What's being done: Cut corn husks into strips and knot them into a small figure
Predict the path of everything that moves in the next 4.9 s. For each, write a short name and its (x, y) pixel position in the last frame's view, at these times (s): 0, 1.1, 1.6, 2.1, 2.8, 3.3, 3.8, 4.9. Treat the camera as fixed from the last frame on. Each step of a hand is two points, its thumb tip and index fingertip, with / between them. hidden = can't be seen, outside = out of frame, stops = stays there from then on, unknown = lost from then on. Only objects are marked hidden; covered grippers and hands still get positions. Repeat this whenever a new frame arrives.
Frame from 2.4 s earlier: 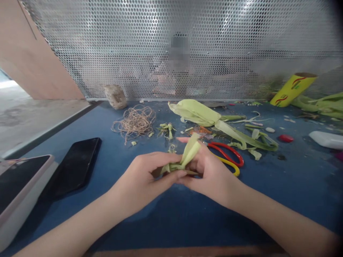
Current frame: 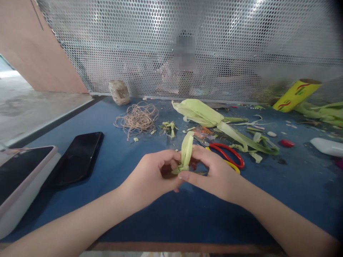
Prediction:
knotted green corn husk strips: (183, 167) (201, 147) (185, 172) (184, 179) (189, 161) (185, 156) (183, 156) (181, 153)
left hand: (184, 179)/(184, 171) (175, 159)/(176, 143) (187, 165)/(193, 163) (185, 156)/(192, 158) (188, 167)/(176, 160) (186, 165)/(182, 158) (187, 166)/(186, 159) (181, 156)/(187, 147)
right hand: (180, 176)/(177, 168) (193, 150)/(195, 150) (177, 175)/(176, 184) (181, 170)/(186, 194) (188, 153)/(182, 161) (184, 155)/(174, 154) (194, 151)/(193, 162) (183, 175)/(178, 134)

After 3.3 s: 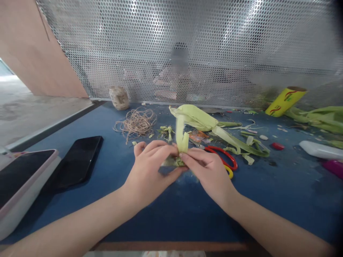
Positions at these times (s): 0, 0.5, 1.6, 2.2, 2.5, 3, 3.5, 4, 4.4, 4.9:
knotted green corn husk strips: (181, 157) (178, 157) (176, 154) (182, 161) (177, 163) (182, 153) (184, 156) (184, 159) (180, 158) (173, 160)
left hand: (181, 166)/(178, 160) (182, 167)/(180, 160) (176, 157)/(182, 149) (180, 162)/(180, 163) (176, 157)/(176, 160) (173, 159)/(178, 148) (165, 163)/(178, 150) (172, 163)/(176, 162) (178, 168)/(184, 158) (178, 168)/(180, 164)
right hand: (179, 156)/(170, 156) (188, 153)/(188, 162) (177, 173)/(174, 137) (173, 170)/(171, 157) (172, 169)/(170, 167) (181, 154)/(176, 151) (180, 162)/(177, 159) (181, 159)/(184, 161) (180, 167)/(181, 138) (183, 164)/(176, 149)

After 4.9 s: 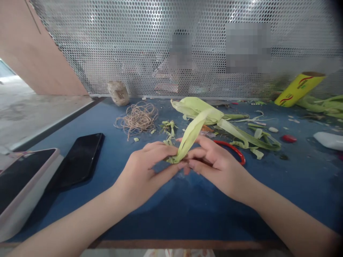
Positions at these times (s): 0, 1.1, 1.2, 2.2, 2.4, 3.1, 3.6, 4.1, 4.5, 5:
knotted green corn husk strips: (177, 158) (182, 154) (182, 157) (196, 153) (192, 150) (190, 147) (183, 159) (178, 159) (175, 156) (181, 154)
left hand: (183, 166)/(185, 161) (177, 161)/(178, 151) (180, 164)/(178, 141) (170, 156)/(178, 157) (174, 152)/(170, 134) (165, 152)/(166, 127) (177, 159)/(181, 156) (181, 158)/(178, 156) (177, 158)/(176, 157) (171, 155)/(174, 155)
right hand: (188, 161)/(179, 145) (184, 163)/(177, 151) (183, 158)/(176, 153) (190, 161)/(191, 153) (190, 152)/(187, 147) (190, 144)/(189, 145) (185, 153)/(190, 158) (185, 154)/(186, 156) (186, 151)/(187, 154) (185, 153)/(191, 151)

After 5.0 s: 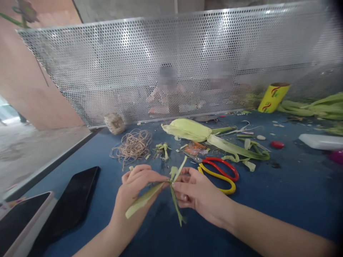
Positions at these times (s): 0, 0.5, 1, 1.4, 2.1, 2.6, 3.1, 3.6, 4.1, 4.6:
knotted green corn husk strips: (171, 183) (174, 185) (176, 181) (176, 183) (179, 191) (173, 204) (169, 206) (174, 186) (174, 193) (173, 190)
left hand: (162, 185)/(164, 184) (163, 186)/(166, 189) (168, 182)/(163, 183) (181, 198)/(162, 165) (108, 156)/(147, 159) (163, 188)/(163, 168) (164, 188)/(151, 162) (163, 186)/(161, 182) (173, 196)/(168, 181) (175, 183)/(183, 175)
right hand: (171, 184)/(181, 177) (168, 193)/(166, 181) (174, 180)/(173, 176) (168, 188)/(170, 181) (174, 176)/(168, 198) (168, 198)/(162, 218) (165, 214)/(158, 218) (171, 182)/(163, 186) (171, 187)/(169, 188) (171, 187)/(172, 207)

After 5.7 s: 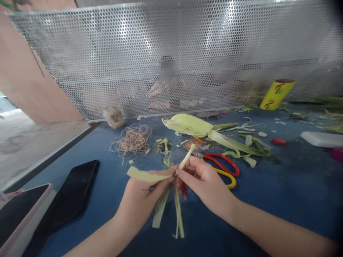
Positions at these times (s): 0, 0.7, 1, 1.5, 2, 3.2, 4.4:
knotted green corn husk strips: (175, 177) (164, 176) (167, 176) (167, 172) (164, 171) (168, 175) (171, 179)
left hand: (171, 179)/(179, 172) (169, 168)/(169, 170) (173, 171)/(171, 171) (170, 170)/(168, 170) (169, 171)/(166, 167) (174, 180)/(171, 177) (177, 186)/(172, 191)
right hand: (175, 170)/(178, 174) (176, 187)/(164, 185) (172, 200)/(169, 209) (179, 175)/(178, 176) (176, 181)/(173, 185) (181, 176)/(169, 164) (179, 178)/(179, 176)

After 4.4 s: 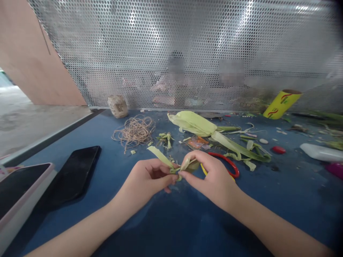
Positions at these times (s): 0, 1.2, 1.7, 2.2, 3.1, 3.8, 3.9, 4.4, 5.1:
knotted green corn husk strips: (176, 171) (177, 177) (178, 186) (177, 185) (181, 183) (188, 186) (186, 189) (185, 193) (182, 188)
left hand: (181, 178)/(176, 182) (180, 179)/(176, 183) (175, 192)/(174, 194) (179, 190)/(175, 194) (186, 182)/(184, 191) (188, 187)/(189, 195) (186, 185)/(185, 196) (184, 187)/(188, 196) (181, 203)/(195, 190)
right hand: (183, 171)/(184, 169) (191, 178)/(181, 183) (183, 199)/(176, 199) (186, 188)/(172, 185) (184, 182)/(190, 186) (187, 167)/(172, 164) (189, 172)/(170, 175) (187, 185)/(181, 187) (186, 186)/(188, 192)

